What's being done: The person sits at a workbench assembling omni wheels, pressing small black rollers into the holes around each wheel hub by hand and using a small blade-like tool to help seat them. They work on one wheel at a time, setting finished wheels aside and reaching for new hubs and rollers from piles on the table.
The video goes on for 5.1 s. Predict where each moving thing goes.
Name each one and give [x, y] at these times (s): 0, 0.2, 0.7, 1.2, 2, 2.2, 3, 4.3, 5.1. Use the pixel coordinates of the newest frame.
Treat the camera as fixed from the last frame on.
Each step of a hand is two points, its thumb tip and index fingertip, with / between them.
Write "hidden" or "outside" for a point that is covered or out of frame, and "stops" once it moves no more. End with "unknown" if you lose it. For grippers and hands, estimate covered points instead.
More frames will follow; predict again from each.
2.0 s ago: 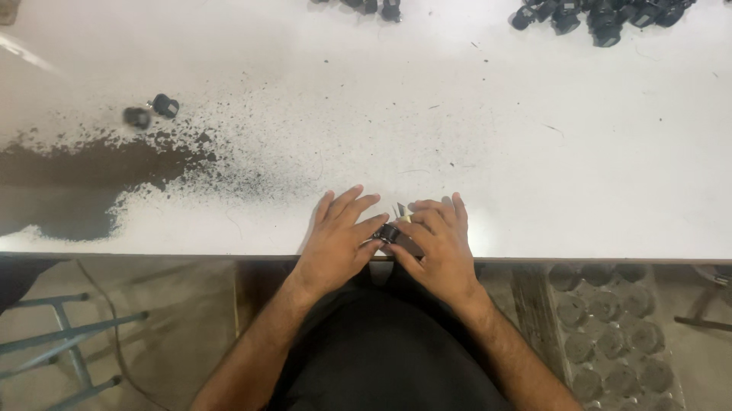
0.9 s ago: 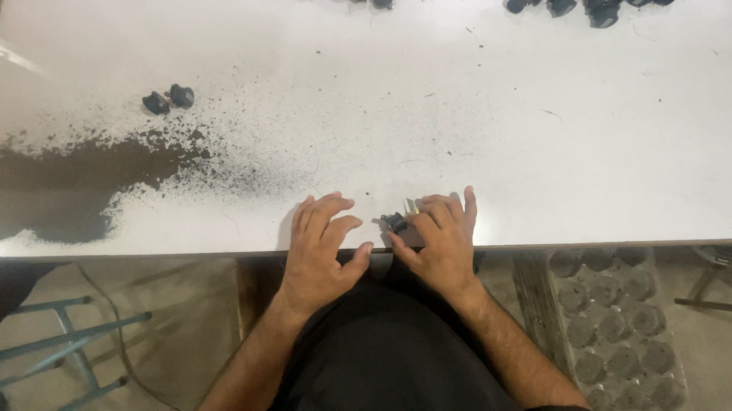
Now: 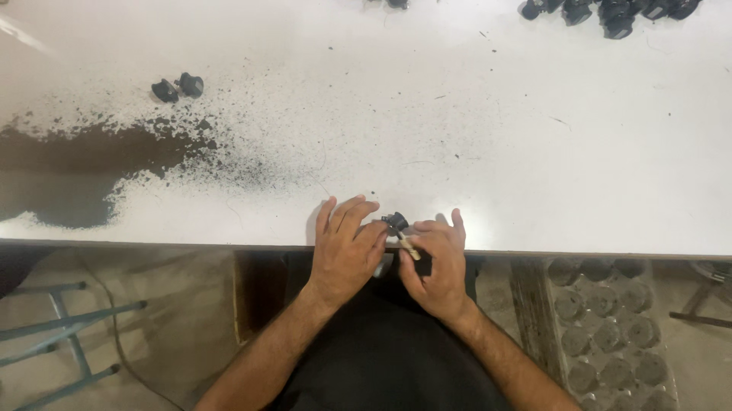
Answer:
small blade tool with taped handle: [408, 247] [405, 245] [405, 245] [404, 248] [396, 242] [394, 239] [408, 208] [409, 212] [408, 214]
right hand: [405, 250]/[412, 238] [401, 249]/[407, 239] [402, 248]/[406, 240] [400, 249]/[404, 242] [398, 248]/[399, 244] [397, 245]/[397, 238] [397, 244]/[401, 219] [396, 245]/[407, 225] [397, 250]/[403, 229]

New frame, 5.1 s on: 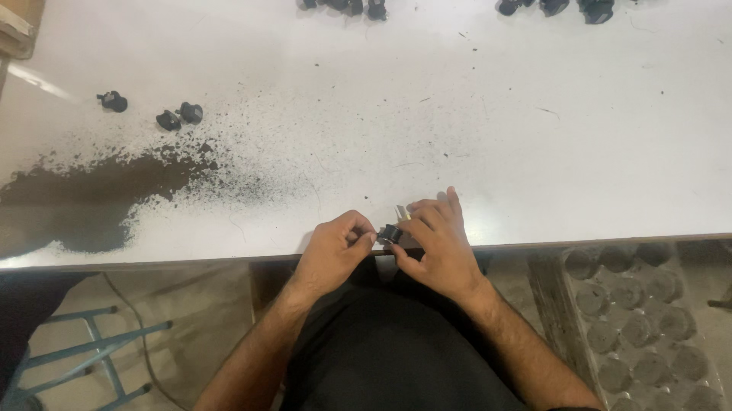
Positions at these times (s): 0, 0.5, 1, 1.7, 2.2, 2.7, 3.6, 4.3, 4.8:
small blade tool with taped handle: [403, 213] [404, 251] [399, 257] [398, 254] [497, 167] [288, 303] [425, 200] [446, 179] [395, 219]
black wheel hub: hidden hidden hidden hidden hidden [8, 169] hidden [334, 194] [375, 227]
left hand: [370, 235]/[371, 236] [374, 239]/[374, 228] [375, 239]/[373, 231] [378, 240]/[376, 236] [315, 288]/[315, 284] [190, 179]/[178, 168] [279, 129]/[282, 102] [327, 205]/[324, 178] [378, 242]/[363, 228]
right hand: [396, 250]/[399, 229] [398, 254]/[406, 237] [392, 260]/[394, 247] [398, 255]/[393, 247] [499, 174]/[511, 164] [291, 305]/[295, 294] [429, 205]/[428, 200] [452, 188]/[452, 182] [397, 250]/[389, 228]

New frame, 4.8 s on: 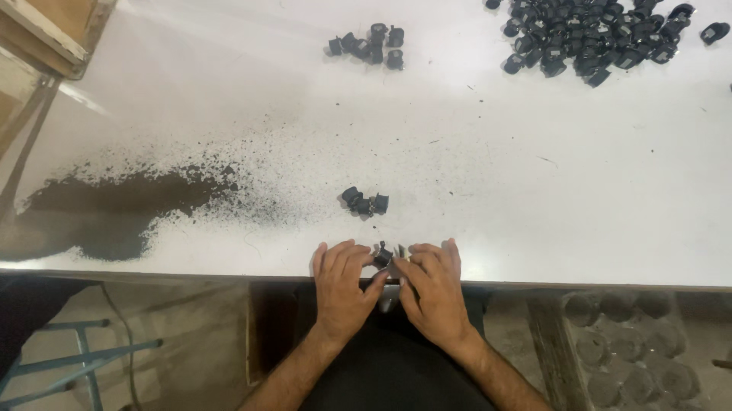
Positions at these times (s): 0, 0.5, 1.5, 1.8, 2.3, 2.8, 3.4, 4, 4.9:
small blade tool with taped handle: [401, 252] [411, 240] [414, 247] [407, 275] [403, 275] [402, 279] [400, 285] [408, 264] [408, 244]
left hand: [384, 273]/[371, 258] [376, 269]/[384, 252] [380, 270]/[379, 259] [384, 268]/[381, 257] [381, 267]/[381, 260] [382, 264]/[381, 256] [381, 268]/[381, 262] [371, 263]/[368, 254] [378, 270]/[378, 261]
right hand: [402, 282]/[396, 260] [396, 271]/[404, 247] [399, 269]/[408, 258] [403, 279]/[412, 267] [398, 277]/[401, 268] [396, 279]/[398, 270] [395, 281]/[396, 277] [412, 274]/[403, 269] [393, 275]/[401, 254]

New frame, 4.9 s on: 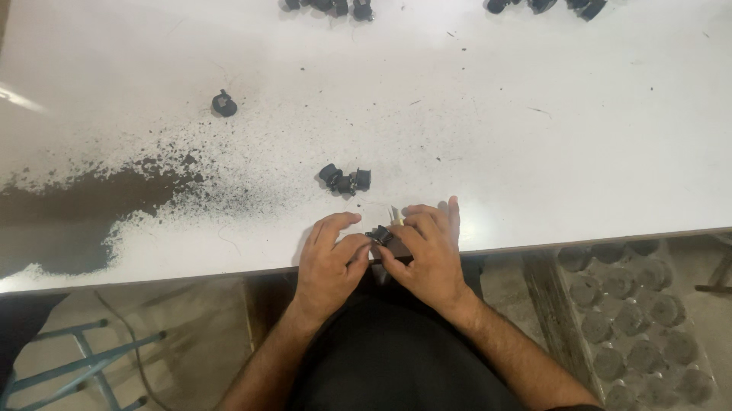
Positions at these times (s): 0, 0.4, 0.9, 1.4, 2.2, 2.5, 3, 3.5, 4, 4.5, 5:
small blade tool with taped handle: [396, 217] [392, 222] [404, 254] [395, 259] [397, 235] [392, 234] [396, 218] [384, 218] [396, 228] [388, 263] [389, 263]
black wheel hub: [381, 236] [380, 242] [379, 243] [376, 243] [440, 200] stops
black wheel hub: [343, 184] [343, 184] [343, 184] [343, 184] [340, 176] [333, 201] [349, 221] [366, 242] [372, 242] stops
left hand: [366, 249]/[365, 239] [365, 241]/[365, 235] [369, 249]/[364, 245] [373, 251]/[368, 248] [340, 194]/[350, 166] [330, 209]/[340, 190] [354, 205]/[343, 180] [361, 253]/[367, 240] [362, 257]/[360, 248] [365, 257]/[362, 249] [369, 258]/[368, 251]
right hand: [383, 251]/[390, 228] [385, 258]/[389, 235] [398, 257]/[401, 247] [391, 262]/[394, 255] [407, 251]/[398, 247] [403, 253]/[393, 245] [411, 233]/[396, 226] [381, 261]/[378, 229] [385, 256]/[390, 243] [387, 264]/[387, 258] [385, 265]/[386, 259]

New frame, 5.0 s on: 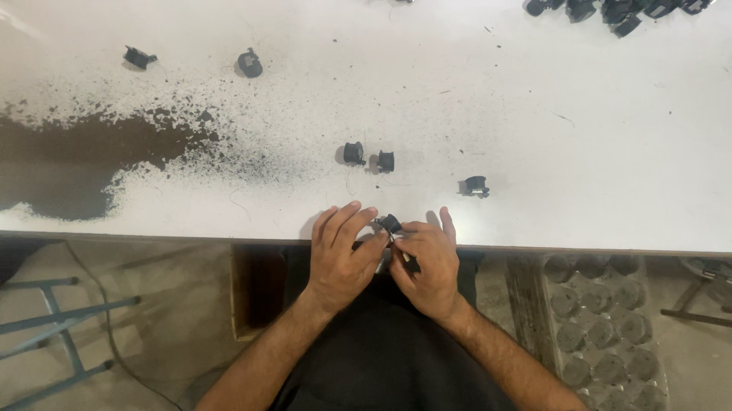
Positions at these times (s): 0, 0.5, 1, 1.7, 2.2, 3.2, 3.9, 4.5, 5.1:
small blade tool with taped handle: [400, 249] [402, 254] [395, 245] [417, 203] [405, 210] [411, 212] [399, 252] [440, 216] [430, 201]
black wheel hub: [388, 224] [386, 224] [385, 225] [387, 224] [389, 229] [387, 231] [389, 232] [431, 199] [458, 182]
black wheel hub: [385, 161] [385, 161] [385, 161] [385, 161] [385, 161] [385, 161] [385, 161] [385, 161] [395, 216]
left hand: [381, 241]/[382, 234] [376, 240]/[375, 233] [376, 238]/[377, 232] [367, 233]/[364, 206] [370, 239]/[371, 229] [371, 236]/[364, 232] [376, 239]/[369, 236] [366, 204]/[374, 178] [388, 225]/[396, 198]
right hand: [395, 250]/[400, 244] [397, 253]/[402, 250] [393, 249]/[396, 248] [406, 239]/[410, 216] [391, 245]/[399, 222] [399, 245]/[404, 225] [394, 253]/[396, 244] [438, 220]/[441, 211] [411, 236]/[419, 212]

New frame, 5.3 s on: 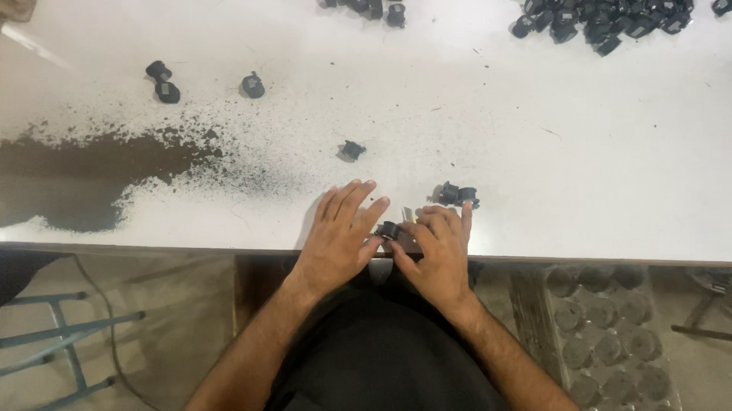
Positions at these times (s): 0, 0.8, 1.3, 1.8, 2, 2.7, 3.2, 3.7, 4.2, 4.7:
small blade tool with taped handle: [408, 216] [408, 246] [400, 252] [400, 254] [400, 255] [393, 250] [415, 212] [405, 218] stops
left hand: [378, 241]/[383, 207] [377, 245]/[375, 233] [376, 244]/[376, 236] [380, 240]/[380, 235] [376, 241]/[376, 237] [373, 243]/[376, 237] [383, 233]/[381, 214] [374, 239]/[376, 233] [364, 233]/[361, 229] [372, 232]/[372, 231]
right hand: [391, 245]/[401, 225] [404, 251]/[409, 244] [395, 253]/[398, 246] [395, 253]/[399, 248] [395, 254]/[399, 248] [393, 254]/[390, 247] [393, 248]/[408, 222] [388, 246]/[400, 228] stops

